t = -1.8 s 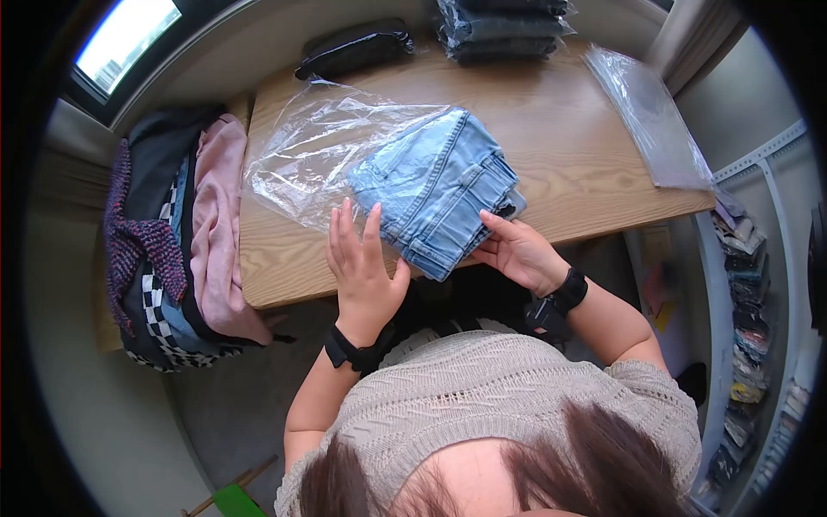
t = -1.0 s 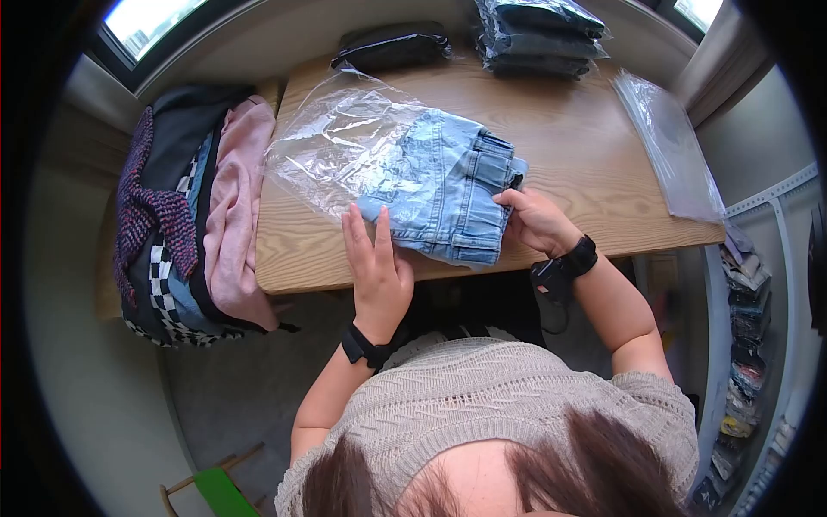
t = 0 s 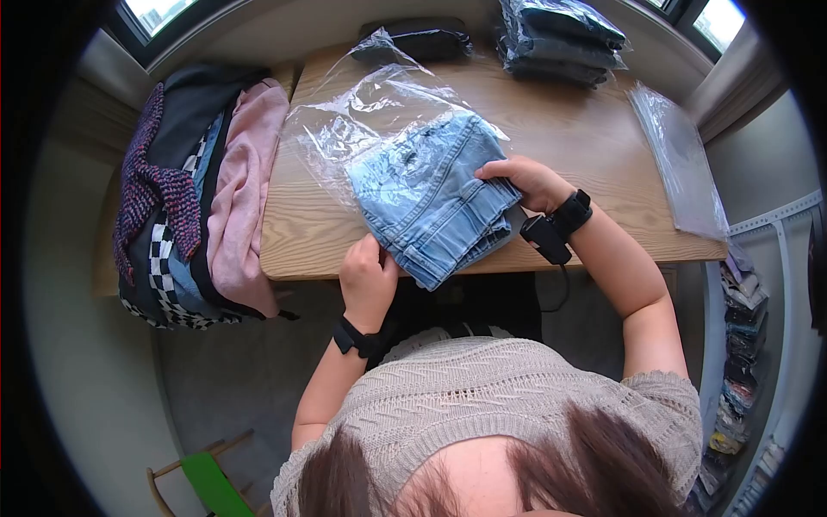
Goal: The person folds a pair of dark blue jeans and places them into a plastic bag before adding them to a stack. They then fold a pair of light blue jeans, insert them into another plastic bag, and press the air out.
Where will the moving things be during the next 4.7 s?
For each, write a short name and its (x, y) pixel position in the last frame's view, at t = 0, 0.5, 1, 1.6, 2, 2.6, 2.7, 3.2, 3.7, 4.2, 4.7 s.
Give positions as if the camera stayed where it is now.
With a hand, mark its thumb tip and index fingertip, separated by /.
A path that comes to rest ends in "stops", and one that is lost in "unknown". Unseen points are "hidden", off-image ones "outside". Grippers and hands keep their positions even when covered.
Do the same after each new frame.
folded light blue jeans: (434, 195) (453, 173) (456, 170) (457, 176) (443, 153) (367, 123) (372, 124) (372, 125) (375, 135) (388, 153) (393, 163)
clear plastic bag: (388, 136) (401, 135) (417, 136) (419, 143) (429, 156) (394, 150) (393, 150) (390, 157) (385, 198) (404, 216) (406, 228)
left hand: (387, 248)/(381, 252) (420, 250)/(414, 257) (443, 243)/(435, 251) (423, 254)/(416, 260) (460, 275)/(450, 278) (412, 285)/(404, 289) (411, 287)/(403, 292) (398, 292)/(391, 296) (273, 239)/(293, 253) (308, 245)/(311, 265) (340, 282)/(344, 257)
right hand: (477, 168)/(471, 175) (499, 155)/(488, 154) (501, 162)/(500, 152) (492, 182)/(486, 178) (466, 166)/(457, 152) (384, 186)/(377, 172) (391, 173)/(387, 157) (386, 171)/(381, 169) (497, 157)/(490, 175) (488, 193)/(491, 208) (498, 234)/(466, 216)

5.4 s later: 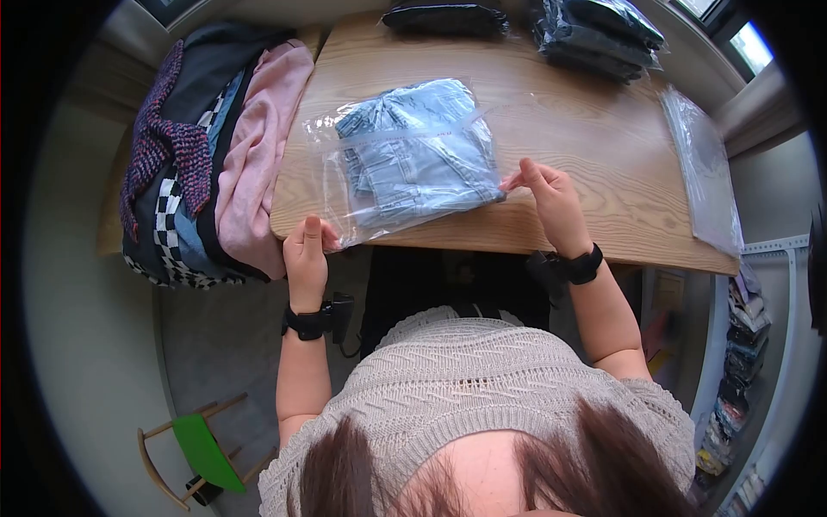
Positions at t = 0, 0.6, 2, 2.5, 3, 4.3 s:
folded light blue jeans: (417, 153) (415, 156) (480, 111) (467, 98) (470, 115) (496, 173)
clear plastic bag: (407, 162) (407, 170) (508, 156) (480, 147) (481, 159) (477, 147)
left hand: (312, 217)/(333, 234) (317, 246)/(334, 244) (521, 234)/(536, 221) (339, 114)/(343, 122) (352, 110)/(361, 112) (345, 109)/(355, 115)
right hand: (523, 161)/(506, 187) (535, 190)/(525, 199) (522, 196)/(509, 189) (489, 126)/(479, 141) (506, 168)/(498, 156) (546, 165)/(545, 137)

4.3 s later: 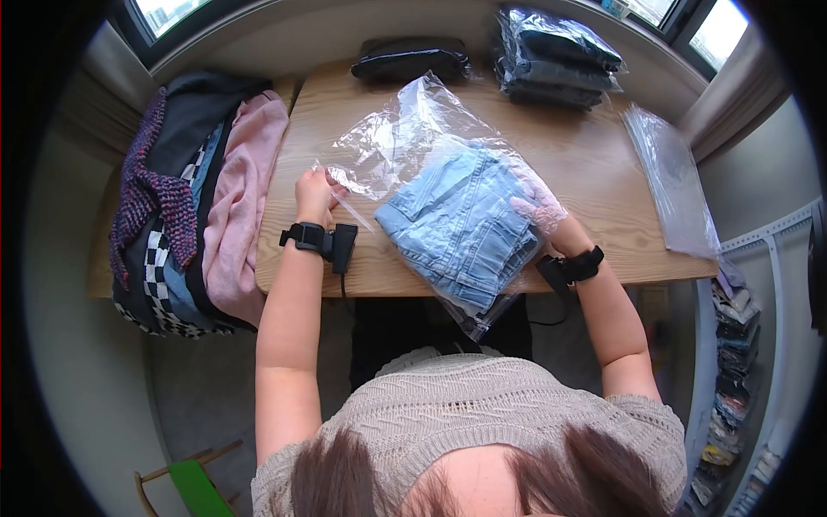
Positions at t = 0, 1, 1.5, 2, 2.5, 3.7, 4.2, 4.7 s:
folded light blue jeans: (463, 222) (461, 221) (433, 186) (405, 154) (400, 133) (388, 166) (399, 223) (413, 233)
clear plastic bag: (446, 194) (439, 198) (442, 195) (431, 184) (428, 167) (412, 220) (404, 226) (410, 240)
left hand: (320, 165)/(330, 170) (321, 167)/(330, 171) (319, 160)/(331, 169) (375, 216)/(371, 241) (401, 258)/(407, 272) (340, 276)/(356, 256) (313, 296)/(332, 301) (359, 346)/(349, 317)
right hand: (510, 208)/(508, 179) (517, 244)/(513, 242) (488, 197)/(478, 191) (440, 184)/(431, 181) (439, 156)/(432, 159) (503, 226)/(471, 215) (510, 252)/(501, 256) (526, 233)/(516, 254)

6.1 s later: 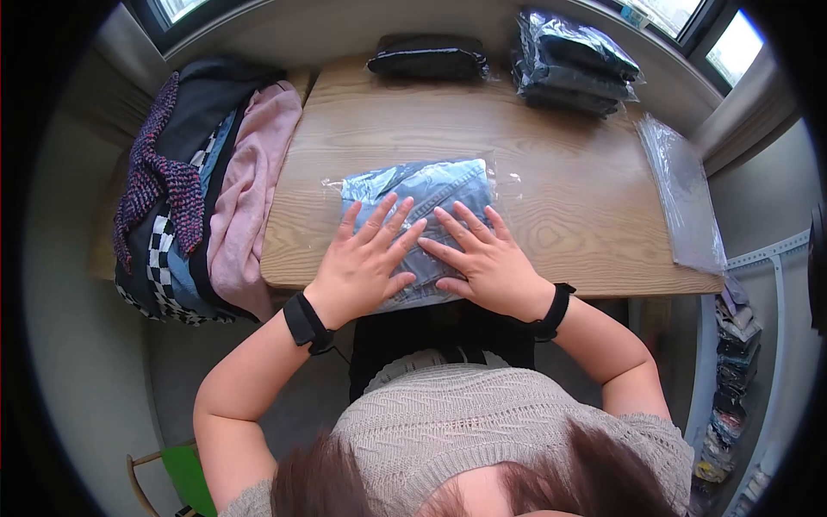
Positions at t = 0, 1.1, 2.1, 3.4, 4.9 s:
folded light blue jeans: (417, 230) (417, 230) (417, 230) (418, 226) (446, 207)
clear plastic bag: (417, 230) (417, 230) (417, 230) (421, 229) (440, 206)
left hand: (409, 272)/(420, 224) (412, 267)/(417, 222) (395, 280)/(404, 235) (352, 293)/(368, 264) (378, 208)/(376, 212)
right hand: (438, 285)/(426, 239) (451, 270)/(431, 230) (453, 274)/(443, 233) (515, 280)/(507, 256) (523, 187)/(500, 201)

